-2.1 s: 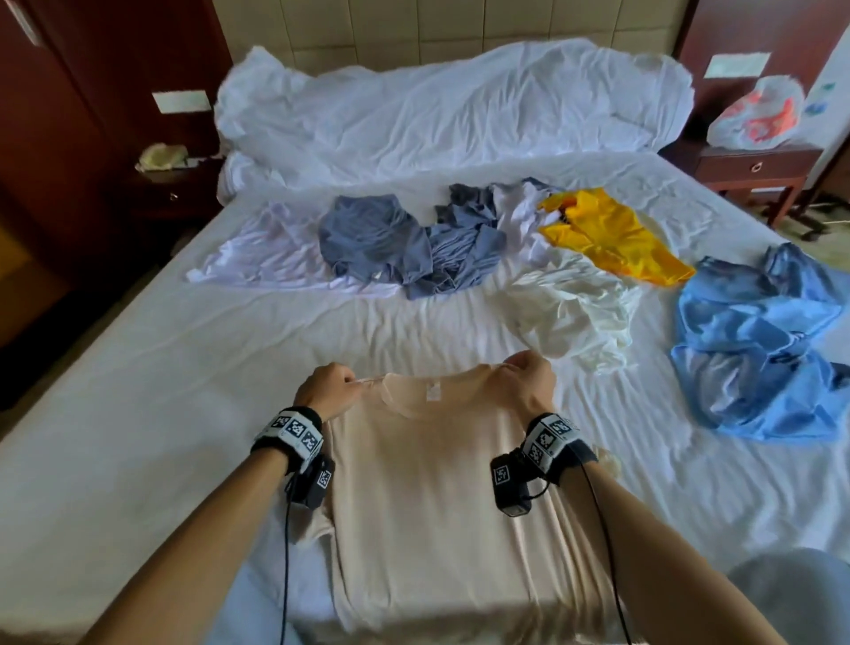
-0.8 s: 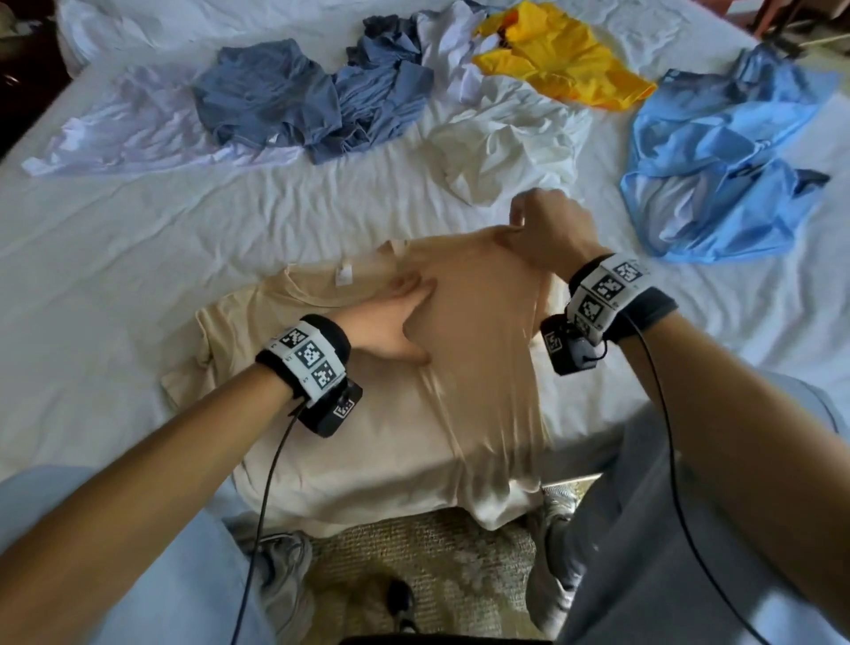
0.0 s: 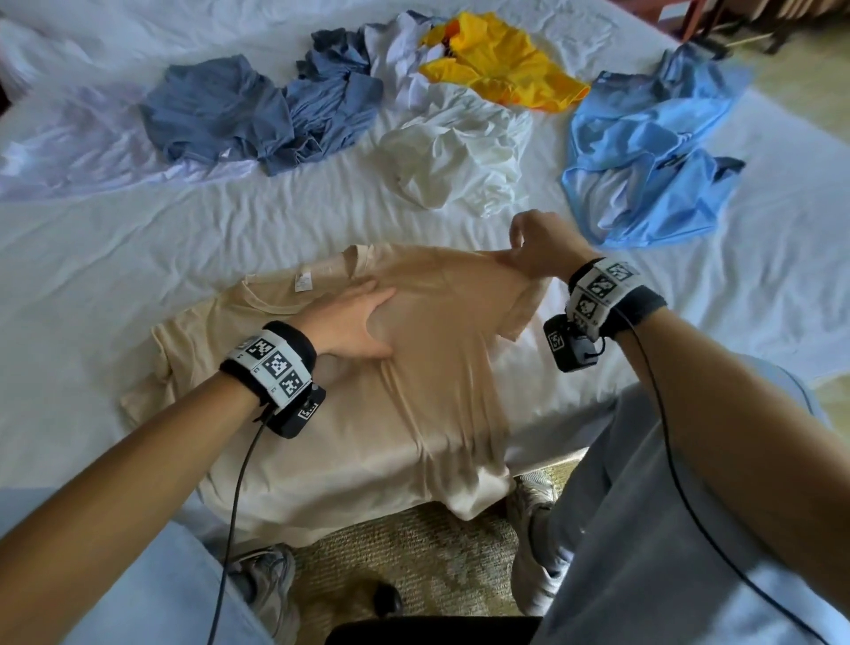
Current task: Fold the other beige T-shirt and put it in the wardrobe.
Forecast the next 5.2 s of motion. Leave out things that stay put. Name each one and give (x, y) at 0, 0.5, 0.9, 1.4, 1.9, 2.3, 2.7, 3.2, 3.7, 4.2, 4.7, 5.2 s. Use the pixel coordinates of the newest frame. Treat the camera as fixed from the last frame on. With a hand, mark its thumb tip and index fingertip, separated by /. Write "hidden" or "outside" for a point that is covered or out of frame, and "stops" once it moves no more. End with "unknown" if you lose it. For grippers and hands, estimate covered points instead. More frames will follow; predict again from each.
beige T-shirt: (352, 383) (351, 389) (351, 389) (359, 385) (363, 388) (372, 387) (353, 392) (353, 392) (353, 390) (362, 390) stops
left hand: (394, 351)/(395, 281) (396, 351)/(396, 279) (302, 320)/(295, 283) (161, 360)/(138, 383) (24, 434)/(23, 436) (80, 407)/(79, 391) (212, 341)/(209, 332) (414, 317)/(416, 290) (470, 308)/(432, 250) (489, 331)/(433, 244) (483, 333)/(433, 256) (486, 342)/(436, 257)
right hand: (493, 252)/(517, 249) (435, 289)/(434, 249) (335, 298)/(326, 251) (201, 369)/(190, 329) (179, 373)/(185, 325) (161, 399)/(180, 330) (311, 333)/(315, 276) (447, 240)/(458, 217) (494, 260)/(509, 263) (506, 273)/(495, 260) (494, 284)/(514, 284) (511, 325)/(529, 319)

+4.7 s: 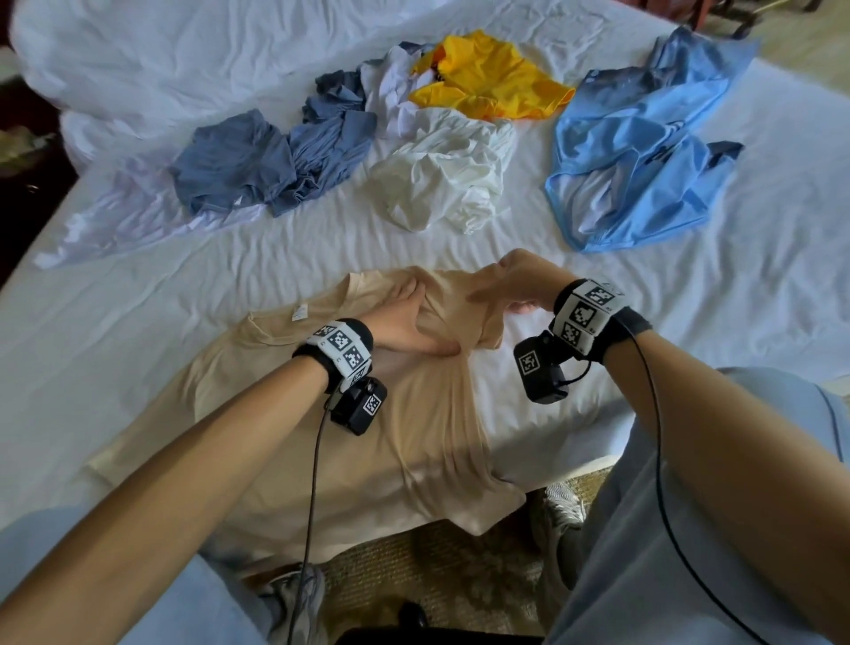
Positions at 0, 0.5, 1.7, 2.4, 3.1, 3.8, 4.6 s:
beige T-shirt: (356, 412) (352, 414) (348, 415) (344, 408) (351, 415) (351, 415) (338, 429)
left hand: (461, 349)/(415, 277) (465, 357)/(419, 278) (460, 351)/(426, 296) (433, 452)/(416, 460) (227, 533)/(205, 550) (211, 581)/(205, 587) (166, 502)/(170, 532)
right hand: (470, 300)/(492, 297) (484, 340)/(503, 332) (487, 434)/(514, 454) (487, 424)/(520, 417) (309, 468)/(301, 424) (273, 488)/(261, 448) (276, 488)/(266, 446)

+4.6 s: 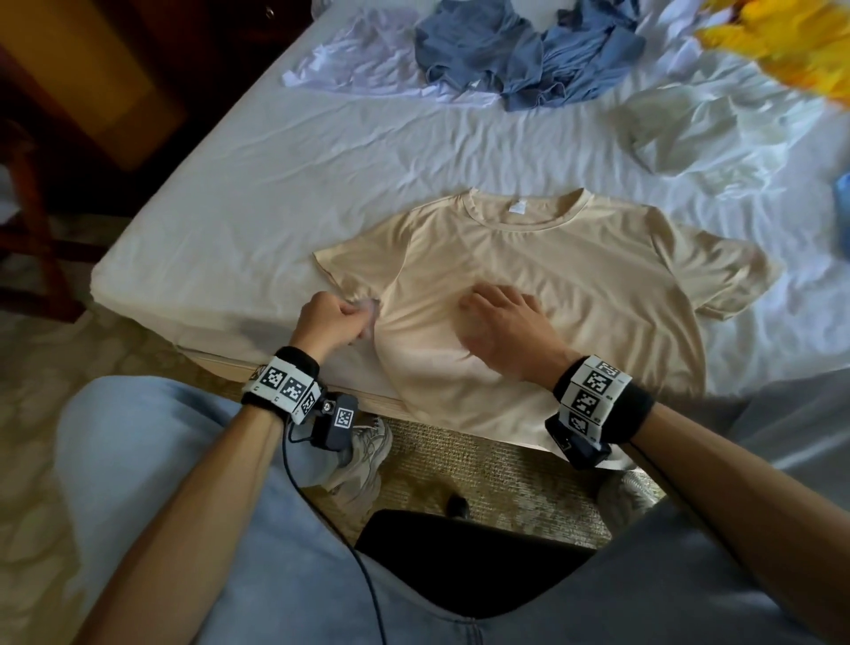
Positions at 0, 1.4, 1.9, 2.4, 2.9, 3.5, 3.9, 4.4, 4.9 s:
left hand: (372, 307)/(365, 332) (389, 236)/(384, 253) (417, 272)/(399, 242) (456, 270)/(430, 214) (641, 278)/(618, 231) (684, 318)/(667, 215) (602, 234)/(607, 243) (617, 248)/(654, 211) (614, 259)/(655, 213)
right hand: (464, 339)/(463, 303) (443, 301)/(463, 253) (444, 281)/(450, 244) (480, 255)/(484, 242) (690, 248)/(705, 244) (706, 208)/(712, 211) (652, 239)/(658, 248) (632, 312)/(641, 260) (646, 286)/(662, 262)

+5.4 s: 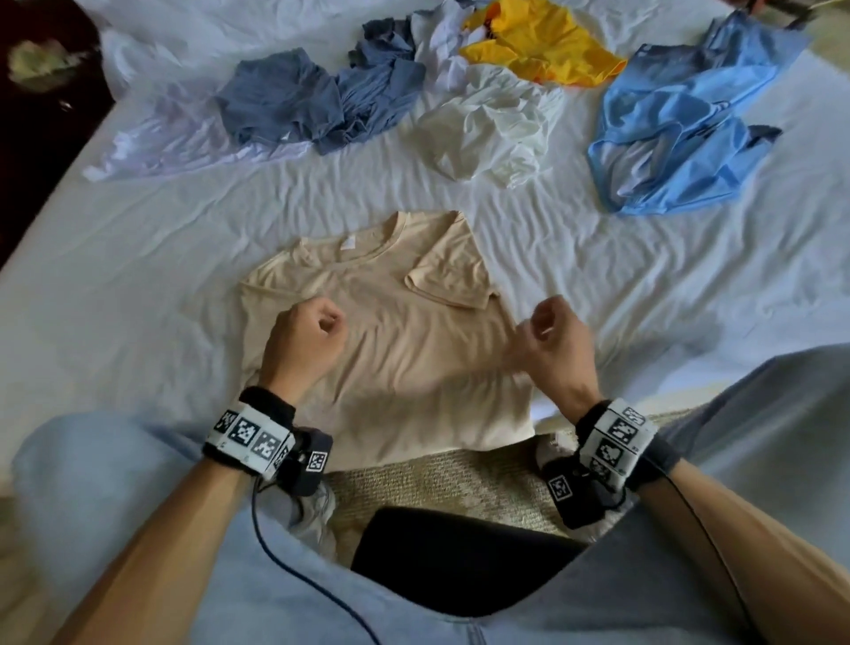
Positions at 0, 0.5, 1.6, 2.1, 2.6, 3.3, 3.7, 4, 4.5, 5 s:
beige T-shirt: (385, 339) (390, 338) (389, 342) (377, 347) (368, 338) (363, 317) (350, 285) (370, 302) stops
left hand: (342, 320)/(344, 327) (293, 451)/(283, 453) (344, 479)/(330, 485) (343, 395)/(336, 388) (293, 351)/(289, 330) (189, 288)/(186, 295) (172, 219)/(194, 229) (230, 256)/(239, 256) (237, 264)/(247, 264) (240, 252)/(249, 252)
right hand: (523, 321)/(531, 327) (509, 405)/(520, 403) (489, 463)/(490, 455) (413, 417)/(400, 402) (442, 300)/(437, 308) (508, 209)/(486, 230) (481, 190)/(467, 199) (458, 205)/(449, 204) (459, 212)/(442, 209) (459, 201)/(446, 198)

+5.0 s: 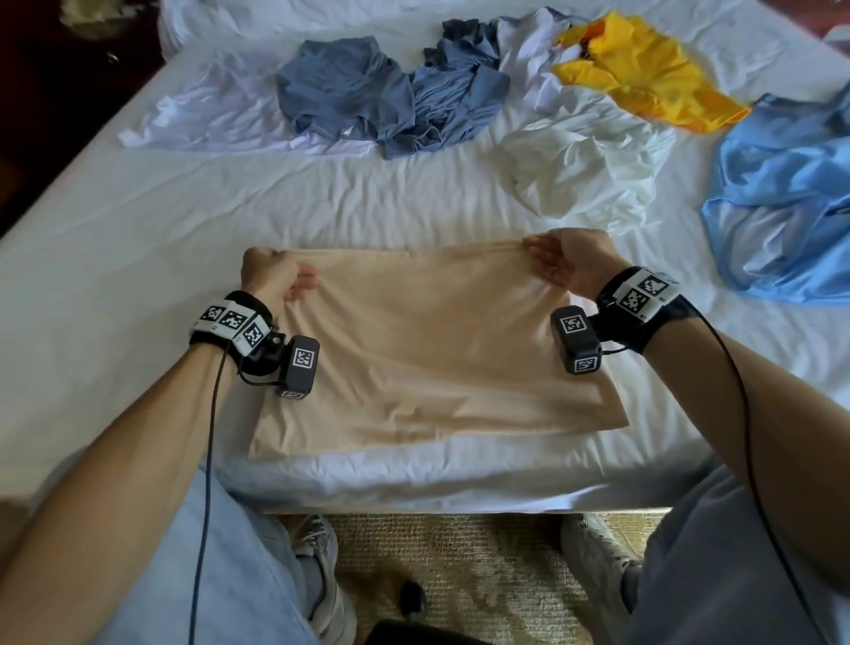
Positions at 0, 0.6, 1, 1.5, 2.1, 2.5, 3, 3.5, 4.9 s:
beige T-shirt: (432, 343) (427, 344) (435, 351) (426, 359) (426, 359) (437, 360) stops
left hand: (284, 260)/(292, 261) (314, 331)/(300, 309) (283, 428)/(265, 437) (288, 414)/(251, 367) (482, 430)/(481, 372) (523, 440)/(520, 442) (530, 448)/(521, 447) (525, 430)/(527, 378) (333, 447)/(327, 438)
right hand: (549, 243)/(534, 237) (414, 359)/(409, 304) (346, 416)/(337, 365) (350, 402)/(351, 358) (573, 350)/(592, 347) (580, 401)/(615, 423) (596, 394)/(641, 426) (536, 382)/(550, 325) (402, 388)/(400, 338)

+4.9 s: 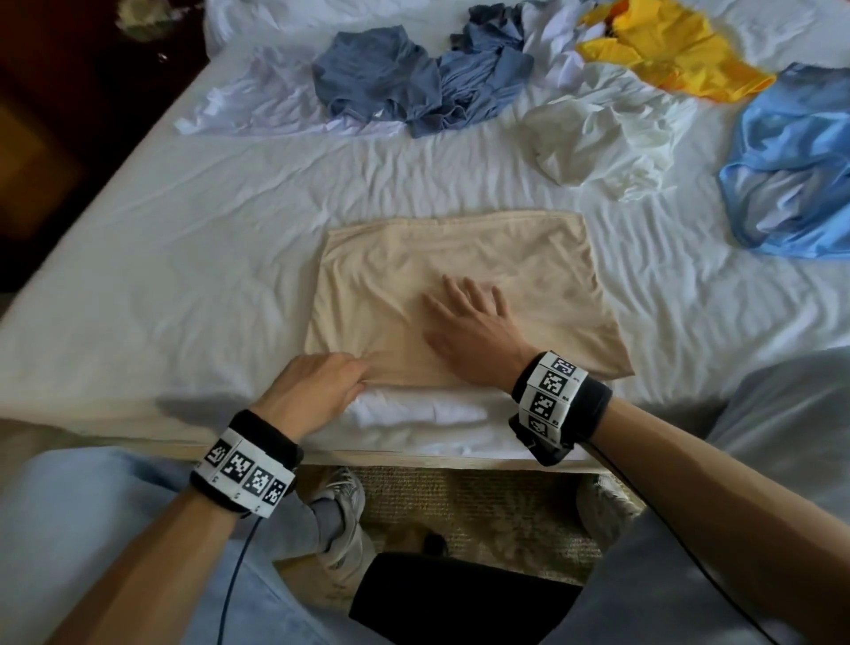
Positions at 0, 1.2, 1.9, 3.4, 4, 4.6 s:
beige T-shirt: (462, 299) (462, 299) (462, 299) (494, 295) (564, 297) (484, 298)
left hand: (368, 382)/(362, 376) (378, 335)/(361, 296) (462, 332)/(484, 306) (616, 362)/(637, 343) (680, 365)/(691, 351) (437, 335)/(426, 353)
right hand: (428, 332)/(426, 290) (406, 341)/(405, 297) (543, 276)/(545, 243) (568, 223)/(562, 220) (636, 210)/(623, 212) (499, 170)/(491, 151)

